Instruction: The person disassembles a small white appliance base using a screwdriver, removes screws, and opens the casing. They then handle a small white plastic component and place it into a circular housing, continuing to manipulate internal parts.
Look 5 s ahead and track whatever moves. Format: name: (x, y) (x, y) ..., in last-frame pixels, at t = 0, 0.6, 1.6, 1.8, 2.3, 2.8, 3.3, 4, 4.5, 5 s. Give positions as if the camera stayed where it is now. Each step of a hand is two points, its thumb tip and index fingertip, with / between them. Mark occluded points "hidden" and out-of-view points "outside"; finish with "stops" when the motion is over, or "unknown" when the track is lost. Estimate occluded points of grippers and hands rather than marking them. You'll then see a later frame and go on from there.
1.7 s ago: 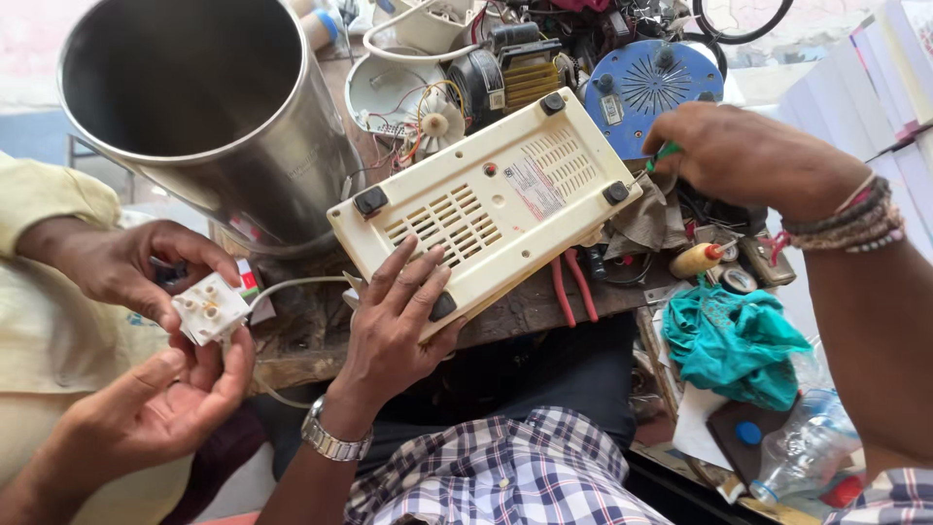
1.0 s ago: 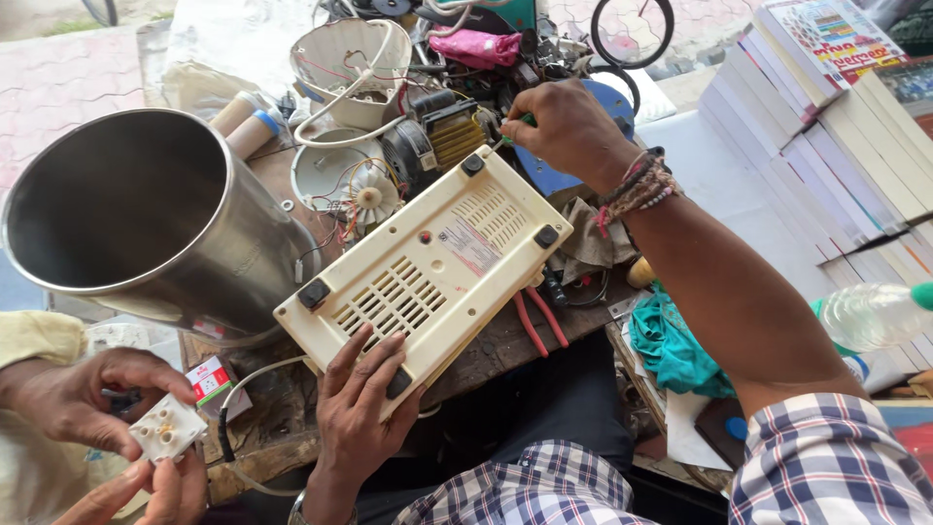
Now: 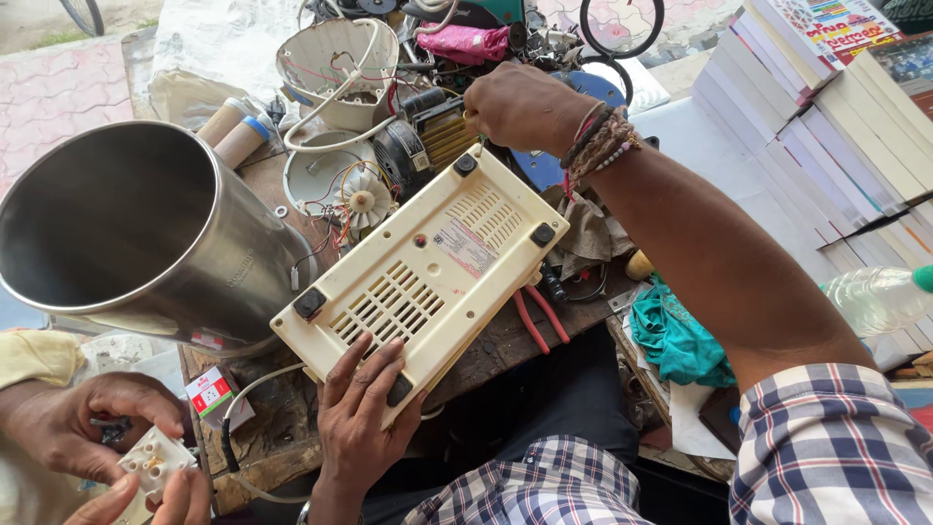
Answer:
cream vented base cover: (421, 280) (421, 277) (352, 185) (367, 234) (411, 280) stops
green-handled screwdriver: (481, 134) (557, 117) (609, 151) (622, 197) (599, 271) (554, 265) hidden hidden hidden hidden
blue vented base plate: (583, 109) (583, 109) (583, 109) (583, 109) (583, 109) (583, 109) (584, 127) (579, 93) (479, 52) (477, 80)
left hand: (418, 392)/(400, 362) (417, 388)/(397, 356) (330, 276)/(298, 243) (371, 349)/(335, 316) (414, 396)/(387, 365) (413, 407)/(377, 373) (513, 434)/(509, 413) (509, 353)/(500, 355) stops
right hand: (476, 125)/(488, 123) (552, 122)/(557, 125) (615, 155)/(602, 155) (626, 202)/(617, 197) (593, 276)/(601, 269) (551, 270)/(557, 250) (584, 155)/(594, 148) (602, 77)/(603, 92) (501, 39)/(498, 60) (529, 108)/(522, 102)

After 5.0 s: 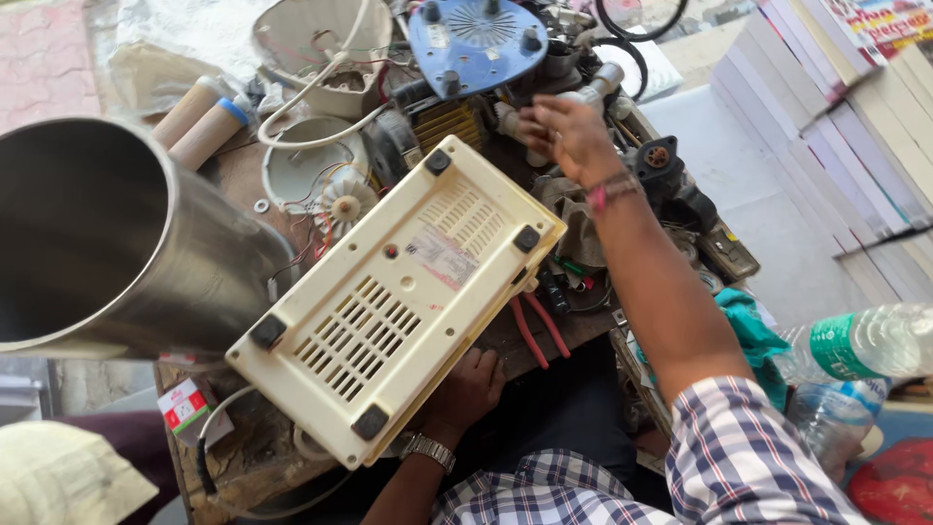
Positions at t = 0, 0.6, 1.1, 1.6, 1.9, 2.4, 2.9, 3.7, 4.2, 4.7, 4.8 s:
cream vented base cover: (397, 302) (397, 302) (397, 302) (397, 302) (397, 302) (397, 302) (419, 288) (455, 259) (474, 235) (550, 157) (552, 150)
cream rectangular appliance body: (458, 353) (458, 353) (458, 353) (458, 353) (458, 353) (458, 353) (462, 345) (482, 321) (505, 305) (547, 238) (550, 234)
round cream housing with transformer: hidden hidden hidden (528, 264) (545, 248) (527, 301) (529, 356) (516, 375) (533, 418) (521, 413) (511, 406)
left hand: (501, 361)/(490, 366) (504, 360)/(489, 367) (503, 356)/(491, 362) (506, 350)/(492, 355) (505, 356)/(494, 358) (403, 430)/(320, 416) (418, 389)/(336, 354) (434, 358)/(368, 329) (464, 346)/(397, 324) (496, 278)/(446, 242) (493, 282)/(451, 234)
right hand: (533, 97)/(526, 89) (499, 273)/(514, 247) (502, 241)/(488, 244) (520, 234)/(527, 238) (566, 264)/(578, 258) (583, 299)/(581, 280) (580, 339)/(564, 311) (565, 356)/(550, 327) (588, 416)/(575, 377) (579, 413)/(569, 374) (574, 407)/(563, 366)

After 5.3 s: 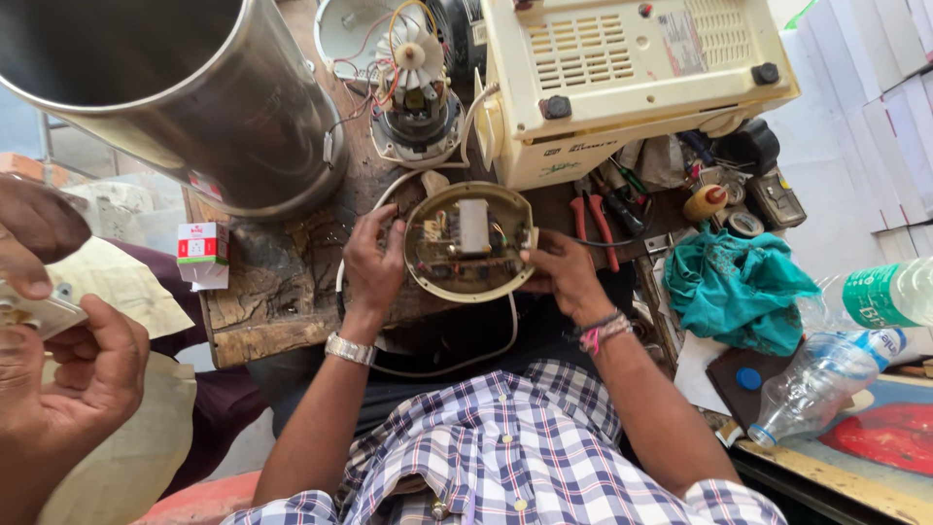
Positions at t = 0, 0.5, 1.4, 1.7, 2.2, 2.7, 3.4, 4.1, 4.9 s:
round cream housing with transformer: (469, 242) (457, 240) (457, 240) (455, 240) (455, 240) (455, 240) (455, 240) (453, 243) (450, 247)
white five-pin socket: hidden hidden hidden hidden (53, 244) (215, 271) (518, 221) (558, 264) (533, 296)
left hand: (405, 220)/(398, 201) (432, 267)/(400, 233) (409, 257)/(384, 228) (223, 244)/(260, 205) (96, 277)/(120, 216) (160, 285)/(209, 230) (494, 222)/(509, 196) (504, 252)/(504, 230) (513, 299)/(500, 274)
right hand: (521, 250)/(520, 231) (509, 269)/(535, 232) (521, 247)/(511, 229) (526, 265)/(512, 235) (529, 272)/(538, 212) (533, 263)/(546, 217) (516, 238)/(522, 209) (559, 252)/(554, 228) (525, 271)/(511, 257)

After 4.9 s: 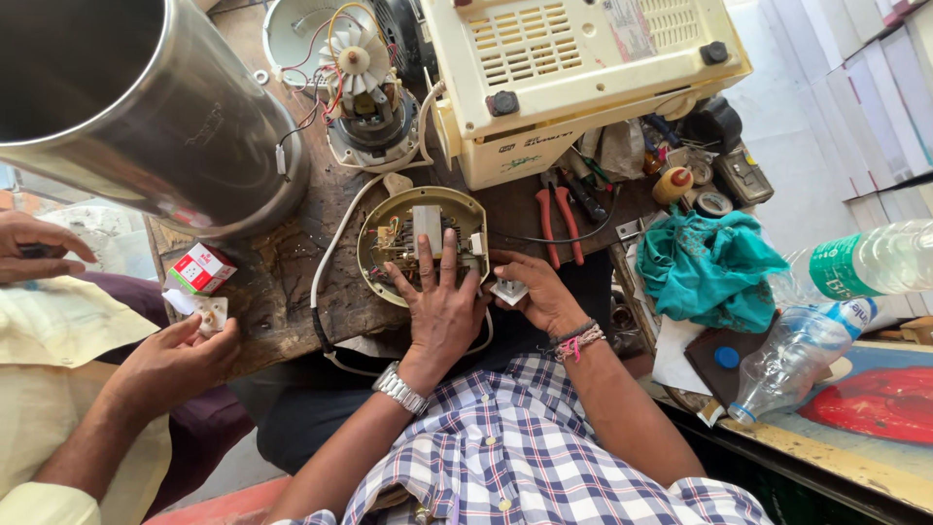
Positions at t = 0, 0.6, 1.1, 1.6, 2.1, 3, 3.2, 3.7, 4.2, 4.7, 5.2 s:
round cream housing with transformer: (423, 248) (435, 234) (406, 237) (418, 232) (419, 231) (402, 238) (406, 238) (398, 236) (396, 234) (385, 236) (393, 234)
white five-pin socket: (509, 290) (509, 289) (492, 256) (482, 247) (528, 308) (415, 226) (424, 227) (407, 221) (404, 217) (380, 225) (388, 223)
left hand: (489, 295)/(475, 271) (431, 254)/(426, 250) (367, 251)/(372, 236) (420, 277)/(417, 234) (416, 277)/(410, 235) (418, 267)/(370, 213) (417, 272)/(378, 202) (409, 270)/(366, 197) (402, 270)/(367, 195) (395, 271)/(342, 194) (395, 276)/(389, 222)
right hand: (499, 266)/(485, 253) (505, 268)/(499, 247) (480, 268)/(485, 216) (465, 252)/(477, 224) (506, 342)/(495, 278) (430, 222)/(411, 194) (424, 213)/(423, 201) (422, 247)/(394, 195) (418, 243)/(388, 197) (402, 246)/(369, 159) (405, 258)/(374, 157)

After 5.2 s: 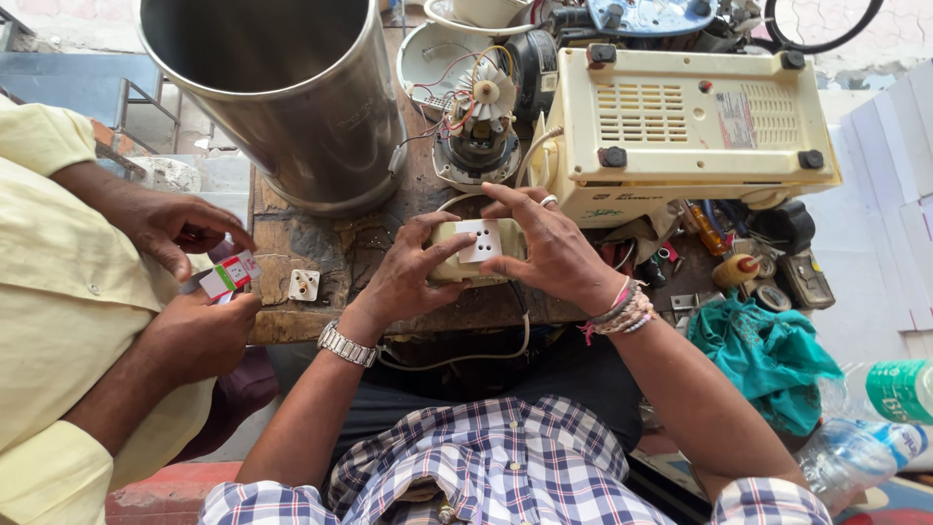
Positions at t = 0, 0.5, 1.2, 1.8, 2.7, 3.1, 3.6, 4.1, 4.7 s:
white five-pin socket: (478, 241) (480, 234) (482, 228) (489, 219) (497, 207) stops
left hand: (460, 291)/(474, 240) (459, 284)/(473, 231) (463, 279)/(476, 226) (468, 280)/(450, 196) (467, 279)/(476, 214) stops
right hand: (484, 276)/(489, 181) (692, 246)/(579, 152) (474, 260)/(476, 242) (502, 241)/(504, 227) (524, 208)/(515, 208) stops

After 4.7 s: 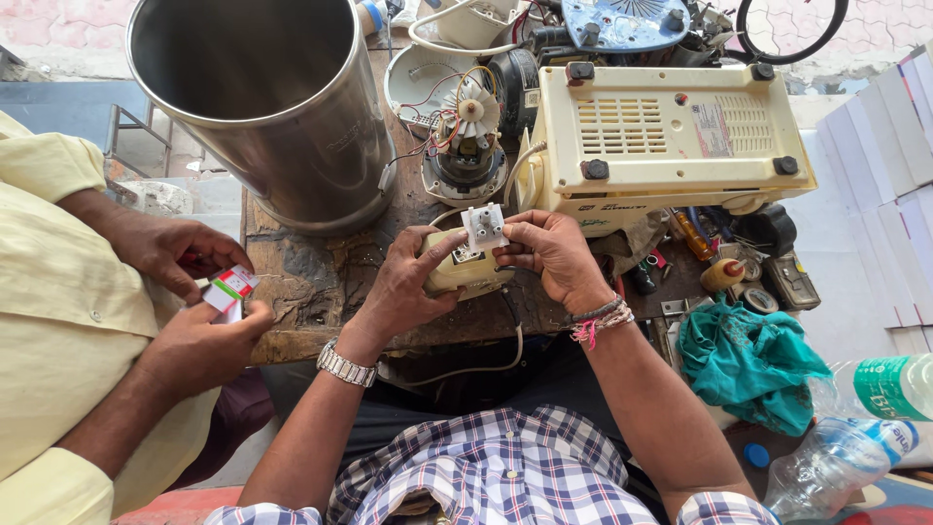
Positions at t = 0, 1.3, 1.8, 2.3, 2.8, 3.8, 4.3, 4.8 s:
left hand: (455, 295)/(466, 233) (456, 298)/(465, 241) (456, 300)/(457, 228) (459, 296)/(446, 215) (459, 298)/(459, 221) (450, 298)/(470, 227) (451, 299)/(473, 227) (456, 298)/(466, 219)

